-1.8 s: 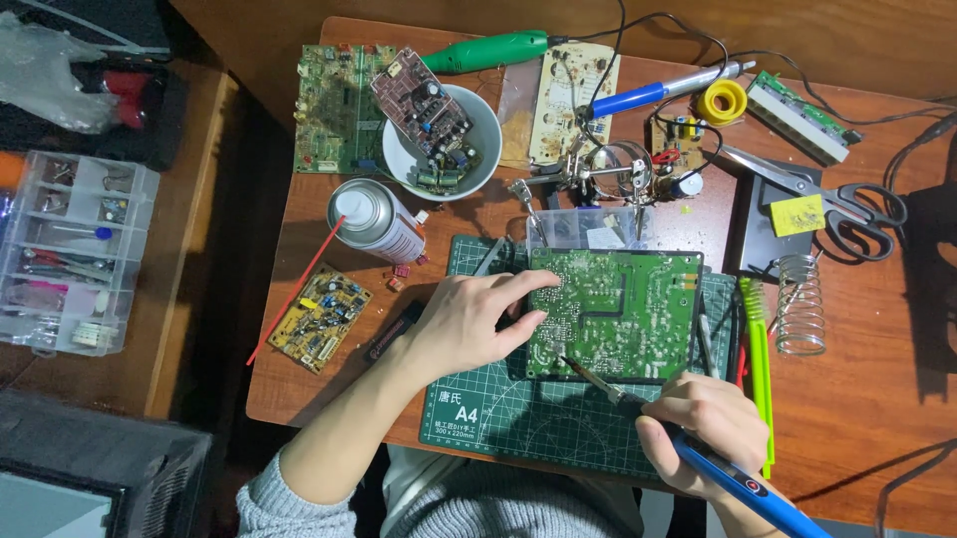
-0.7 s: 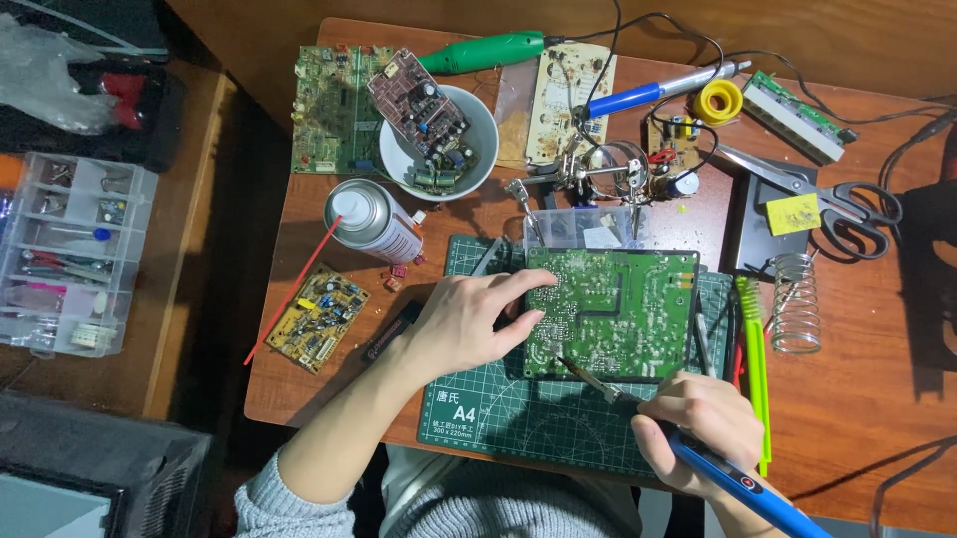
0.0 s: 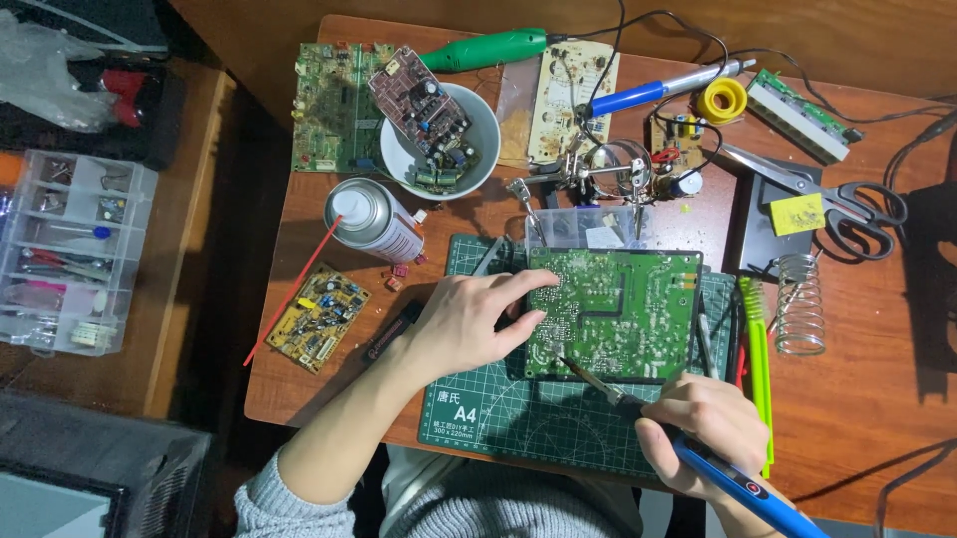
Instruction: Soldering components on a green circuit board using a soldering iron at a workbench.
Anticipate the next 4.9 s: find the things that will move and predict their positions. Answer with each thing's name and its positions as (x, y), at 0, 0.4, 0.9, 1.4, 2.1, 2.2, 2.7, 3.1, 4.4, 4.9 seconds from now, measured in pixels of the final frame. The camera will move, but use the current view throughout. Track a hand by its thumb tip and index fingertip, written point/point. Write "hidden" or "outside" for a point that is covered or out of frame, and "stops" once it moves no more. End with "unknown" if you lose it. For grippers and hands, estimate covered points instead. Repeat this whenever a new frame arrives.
blue soldering iron with red button: (700, 454) (699, 454) (700, 455) (701, 455) (701, 455) (701, 455) (699, 452) (698, 454) (718, 461) (719, 478)
right hand: (640, 417)/(645, 423) (642, 417)/(646, 425) (641, 417)/(646, 423) (643, 416)/(647, 422) (643, 417)/(647, 424) (642, 417)/(647, 424) (642, 416)/(644, 422) (641, 416)/(646, 423) (673, 418)/(670, 425) (669, 443)/(659, 436)

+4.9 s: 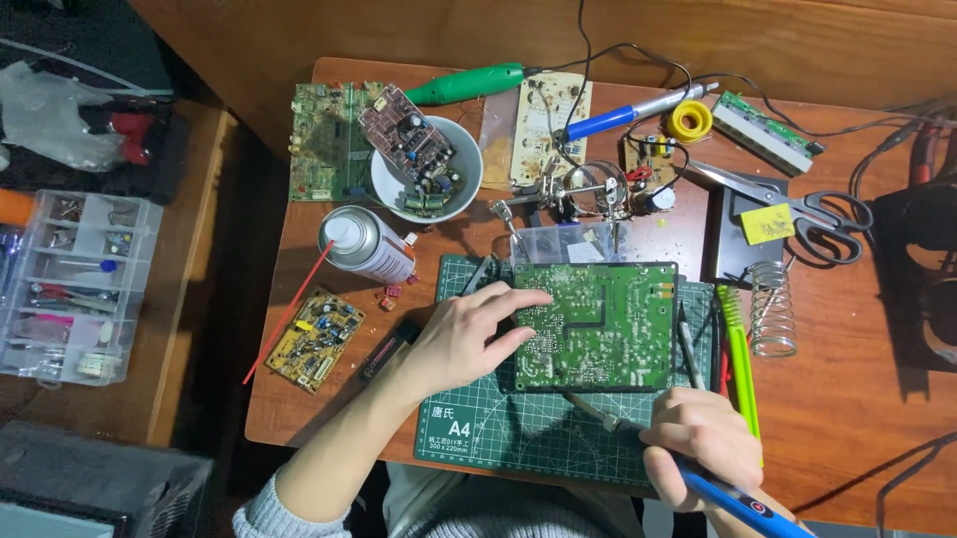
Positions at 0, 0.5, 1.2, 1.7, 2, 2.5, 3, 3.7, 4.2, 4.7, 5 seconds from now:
blue soldering iron with red button: (698, 478) (682, 464) (674, 459) (668, 466) (666, 464) (667, 466) (667, 465) (668, 461) (688, 464) (683, 464) (678, 462)
right hand: (650, 446)/(642, 440) (631, 425)/(633, 437) (626, 421)/(631, 432) (612, 437)/(616, 432) (610, 433)/(616, 439) (611, 435)/(616, 438) (613, 438)/(618, 433) (613, 428)/(622, 431) (637, 430)/(637, 430) (633, 426)/(635, 436) (627, 425)/(631, 435)

